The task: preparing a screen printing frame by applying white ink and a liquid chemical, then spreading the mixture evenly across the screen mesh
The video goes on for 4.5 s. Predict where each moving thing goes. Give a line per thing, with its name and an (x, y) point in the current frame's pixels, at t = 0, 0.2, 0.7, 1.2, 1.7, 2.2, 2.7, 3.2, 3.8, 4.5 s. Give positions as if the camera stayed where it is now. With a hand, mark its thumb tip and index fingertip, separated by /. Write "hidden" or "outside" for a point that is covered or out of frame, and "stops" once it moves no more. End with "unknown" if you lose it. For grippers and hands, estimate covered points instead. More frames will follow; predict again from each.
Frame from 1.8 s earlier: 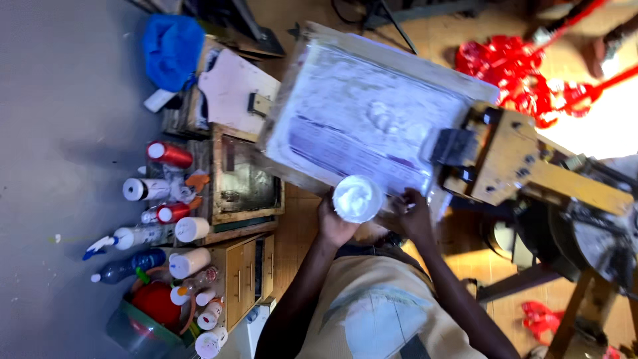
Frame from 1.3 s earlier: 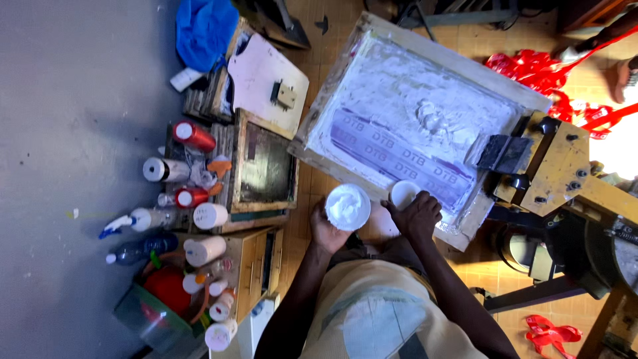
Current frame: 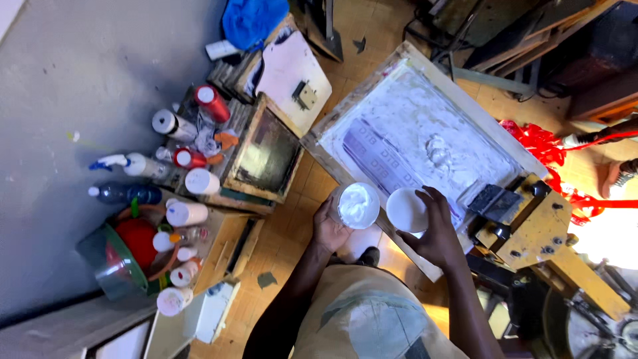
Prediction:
white ink tub: (357, 205) (370, 215) (404, 232) (417, 246) (353, 232) (273, 224) (247, 223) (216, 239) (203, 243) (219, 199)
round white tub lid: (407, 210) (410, 223) (453, 248) (460, 258) (373, 235) (275, 227) (242, 222) (207, 239) (193, 243) (210, 195)
left hand: (330, 193)/(348, 191) (346, 201)/(362, 197) (381, 220)/(390, 218) (403, 229)/(401, 225) (347, 214)/(347, 212) (261, 201)/(279, 209) (245, 216)/(253, 214) (223, 234)/(233, 230) (201, 238)/(215, 231) (217, 186)/(232, 190)
right hand: (398, 236)/(416, 193) (402, 249)/(413, 203) (431, 267)/(448, 221) (429, 275)/(445, 232) (359, 257)/(376, 210) (303, 209)/(300, 192) (265, 212)/(263, 213) (239, 224)/(239, 226) (222, 222)/(225, 222) (232, 187)/(241, 184)

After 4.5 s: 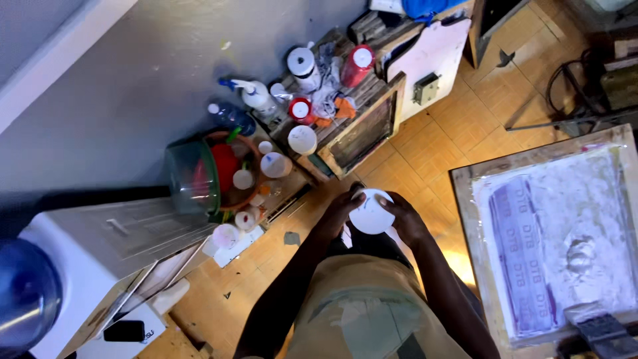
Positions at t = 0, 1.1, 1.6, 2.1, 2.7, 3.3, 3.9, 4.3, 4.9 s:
white ink tub: (371, 212) (307, 142) (304, 139) (303, 127) stops
round white tub lid: (372, 210) (305, 138) (302, 135) (301, 123) stops
clear bottle with orange cap: (267, 191) (267, 191) (267, 191) (267, 191) (270, 196) (373, 199) (544, 255) (606, 263) (631, 237)
left hand: (368, 193)/(367, 194) (308, 141)/(307, 149) (302, 149)/(297, 154) (291, 192)/(278, 198) (279, 194)/(261, 189) (364, 219)/(360, 187) (518, 279)/(526, 245) (573, 273)/(587, 245) (608, 225)/(630, 214)
right hand: (380, 199)/(377, 192) (305, 138)/(315, 139) (320, 145)/(316, 136) (327, 153)/(327, 153) (316, 217)/(316, 215) (359, 202)/(370, 187) (517, 250)/(526, 243) (606, 281)/(594, 277) (613, 334)/(600, 332)

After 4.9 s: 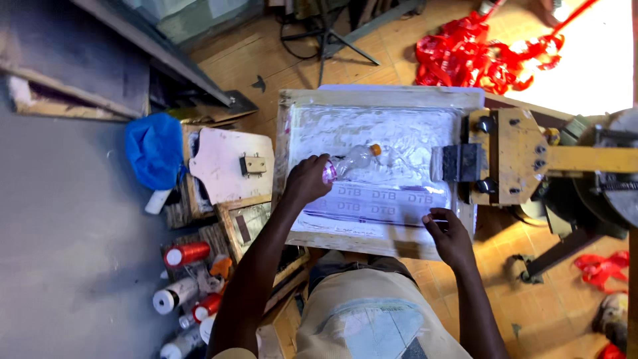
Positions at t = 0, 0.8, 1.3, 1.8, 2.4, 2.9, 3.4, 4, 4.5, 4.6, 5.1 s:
clear bottle with orange cap: (349, 163) (340, 162) (361, 154) (374, 145) (382, 140) (379, 134) (381, 135) (379, 132) (348, 132) (351, 135) (397, 141)
left hand: (328, 184)/(328, 158) (327, 175)/(332, 149) (352, 157)/(357, 132) (382, 145)/(388, 102) (391, 151)/(398, 105) (390, 154)/(384, 112) (392, 149)/(387, 118) (388, 144)/(382, 122) (365, 141)/(352, 125) (368, 144)/(356, 127) (406, 153)/(397, 132)
right hand: (422, 217)/(430, 212) (366, 228)/(377, 218) (377, 230)/(388, 220) (405, 200)/(409, 186) (382, 154)/(394, 124) (379, 151)/(391, 122) (381, 151)/(393, 127) (378, 145)/(391, 124) (356, 141)/(368, 127) (358, 145)/(371, 131) (397, 152)/(410, 140)

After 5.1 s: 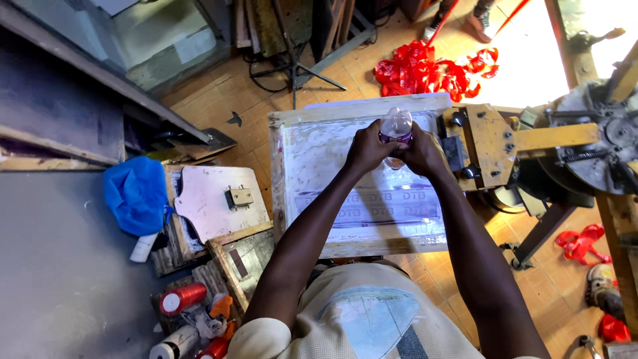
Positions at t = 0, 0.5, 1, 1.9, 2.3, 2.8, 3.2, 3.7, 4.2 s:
clear bottle with orange cap: (396, 132) (374, 129) (372, 132) (429, 126) (424, 129) (381, 124) (347, 128) (358, 118) (406, 120)
left hand: (400, 147)/(388, 131) (382, 144)/(369, 127) (382, 146)/(368, 128) (440, 142)/(426, 123) (436, 145)/(421, 130) (394, 139)/(378, 123) (359, 140)/(342, 126) (371, 129)/(353, 113) (413, 137)/(400, 118)
right hand: (391, 149)/(399, 138) (372, 144)/(380, 131) (370, 149)/(379, 134) (428, 142)/(437, 128) (420, 151)/(432, 137) (381, 140)/(391, 127) (350, 145)/(358, 130) (359, 134)/(369, 118) (399, 137)/(414, 123)

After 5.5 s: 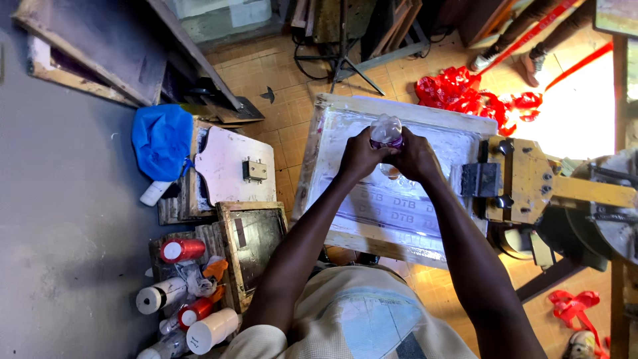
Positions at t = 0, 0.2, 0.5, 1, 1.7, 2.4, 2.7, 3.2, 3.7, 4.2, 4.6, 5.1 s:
clear bottle with orange cap: (387, 140) (412, 146) (454, 152) (454, 131) (314, 156) (289, 181) (293, 185) stops
small dark ink scraper: (477, 179) (477, 179) (477, 179) (477, 179) (474, 178) (474, 176) (471, 179) (445, 164) (428, 150) (413, 163) (437, 169) (425, 154)
left hand: (397, 150)/(382, 138) (422, 158)/(407, 143) (460, 167)/(448, 147) (464, 152)/(452, 117) (296, 150)/(293, 155) (284, 170)/(301, 172) (288, 175)/(307, 179) stops
right hand: (384, 156)/(398, 143) (408, 161)/(421, 150) (444, 167)/(457, 158) (444, 151)/(460, 131) (477, 177)/(500, 177) (474, 177)/(484, 180) (468, 179)/(481, 183) (442, 164)/(454, 166) (434, 153)/(438, 146) (423, 167)/(417, 164) (450, 174)/(444, 170) (437, 164)/(435, 157)

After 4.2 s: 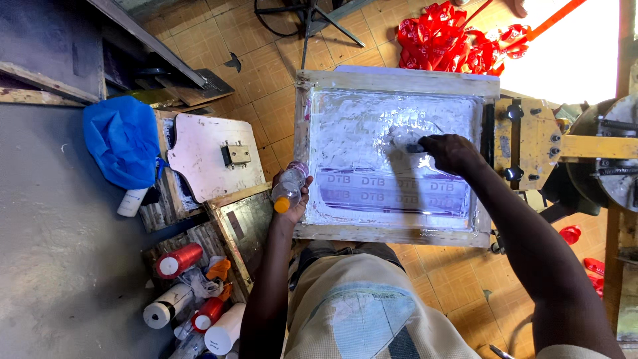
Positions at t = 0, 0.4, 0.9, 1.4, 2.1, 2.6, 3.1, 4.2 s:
small dark ink scraper: (417, 147) (442, 148) (429, 134) (428, 138) (464, 131) (467, 140) (453, 140) (455, 128)
right hand: (429, 151)/(421, 147) (457, 153)/(450, 148) (443, 145)/(440, 137) (443, 147)/(440, 139) (471, 143)/(473, 128) (474, 145)/(479, 132) (461, 147)/(467, 138) (469, 137)/(464, 130)

